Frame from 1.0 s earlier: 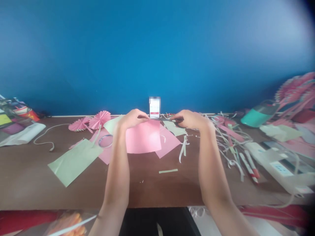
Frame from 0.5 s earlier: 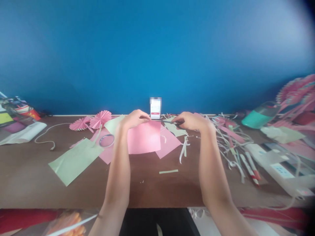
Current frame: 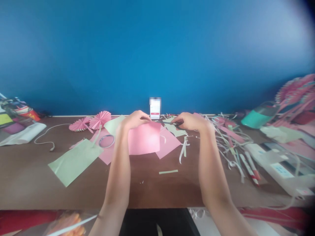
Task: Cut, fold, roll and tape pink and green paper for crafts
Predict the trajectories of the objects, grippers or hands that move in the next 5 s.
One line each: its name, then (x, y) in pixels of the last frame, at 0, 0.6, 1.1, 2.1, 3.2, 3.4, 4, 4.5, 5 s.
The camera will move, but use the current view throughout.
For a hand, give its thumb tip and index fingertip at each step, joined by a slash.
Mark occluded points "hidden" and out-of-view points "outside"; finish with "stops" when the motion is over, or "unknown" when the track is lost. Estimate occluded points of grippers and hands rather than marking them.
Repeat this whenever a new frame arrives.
pink paper sheet with green backing: (144, 138) (144, 137) (143, 137) (145, 138) (145, 138) (145, 133) (146, 133) stops

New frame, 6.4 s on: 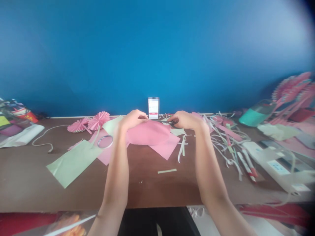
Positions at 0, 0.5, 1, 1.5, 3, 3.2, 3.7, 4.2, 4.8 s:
pink paper sheet with green backing: (149, 132) (149, 133) (151, 135) (151, 135) (154, 135) stops

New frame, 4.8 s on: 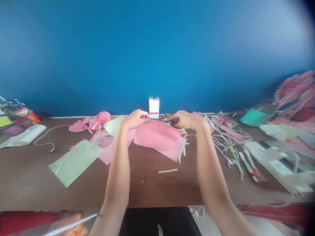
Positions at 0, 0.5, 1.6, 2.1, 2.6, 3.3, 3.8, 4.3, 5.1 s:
pink paper sheet with green backing: (157, 135) (156, 135) (157, 135) (153, 134) (149, 133) (131, 130) (137, 128) (152, 121) (122, 98)
black-handled scissors: (171, 121) (171, 121) (171, 121) (174, 116) (173, 131) (173, 131) (176, 134) stops
left hand: (153, 120)/(150, 122) (153, 120)/(150, 123) (153, 120)/(150, 122) (150, 119)/(152, 119) (139, 111)/(137, 114) (132, 114)/(141, 117) unknown
right hand: (177, 125)/(165, 123) (177, 126)/(166, 123) (176, 126)/(165, 123) (177, 122)/(173, 117) (177, 133)/(173, 130) (176, 130)/(174, 128) (154, 119)/(156, 114) (168, 113)/(168, 110) (165, 120)/(165, 120)

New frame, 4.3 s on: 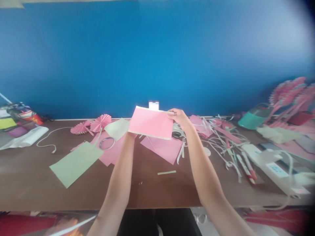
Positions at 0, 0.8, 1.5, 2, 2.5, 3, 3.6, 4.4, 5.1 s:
pink paper sheet with green backing: (151, 123) (124, 102) (113, 116) (106, 127) stops
plain pink paper sheet: (164, 147) (164, 147) (161, 146) (162, 142) (163, 108) (158, 114) (166, 129) (182, 129) (185, 124)
thin white tape roll: hidden hidden hidden hidden (166, 139) (166, 139) (166, 139) (166, 139) (160, 135)
left hand: (135, 115)/(141, 116) (122, 116)/(120, 115) unknown
right hand: (167, 116)/(167, 113) (164, 123)/(164, 123) (161, 139)/(164, 134) (161, 130)/(161, 128) (178, 100)/(177, 101) (169, 106)/(171, 110) (176, 123)/(173, 122) (191, 121)/(189, 120) (198, 116)/(194, 115)

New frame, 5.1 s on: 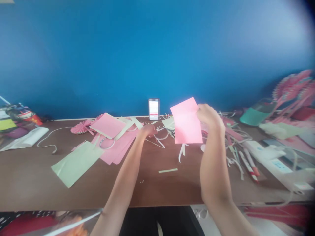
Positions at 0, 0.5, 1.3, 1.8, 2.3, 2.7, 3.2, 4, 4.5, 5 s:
plain pink paper sheet: (187, 121) (164, 128) (162, 144) stops
thin white tape roll: (161, 133) (140, 109) (149, 110) (154, 112) (161, 120) (162, 115) (160, 116) (159, 115) (156, 114) (169, 123)
left hand: (157, 133)/(154, 135) (145, 115)/(144, 118) (152, 118)/(152, 123) (148, 107)/(152, 104) (149, 111)/(148, 115) (133, 114)/(129, 112) (160, 113)/(161, 112) (153, 117)/(151, 118) (149, 115)/(149, 111) unknown
right hand: (200, 113)/(196, 112) (171, 126)/(168, 124) (152, 119)/(155, 122) (160, 116)/(160, 119) (167, 114)/(161, 116) (166, 115)/(163, 116) (162, 115)/(163, 118) (162, 113)/(160, 114) (160, 114)/(162, 117) (167, 116)/(168, 122)

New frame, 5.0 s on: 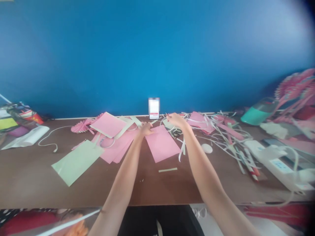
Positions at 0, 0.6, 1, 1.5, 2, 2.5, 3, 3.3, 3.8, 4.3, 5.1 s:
plain pink paper sheet: (162, 143) (162, 142) (141, 102) (137, 131) (98, 133) (115, 131) (132, 139) (139, 143) (149, 148) (151, 152) (151, 152)
thin white tape roll: (168, 123) (169, 123) (172, 118) (167, 123) (145, 134) (161, 115) (158, 143) (166, 130) (169, 111) (164, 114) (166, 116)
right hand: (167, 116)/(168, 122) (167, 116)/(169, 122) (174, 111)/(175, 116) (165, 117)/(167, 123) (150, 128)/(151, 129) (166, 110)/(165, 114) (151, 138)/(158, 141) (163, 125)/(167, 131) (173, 101)/(172, 110) (168, 105)/(167, 113) (165, 107)/(165, 109)

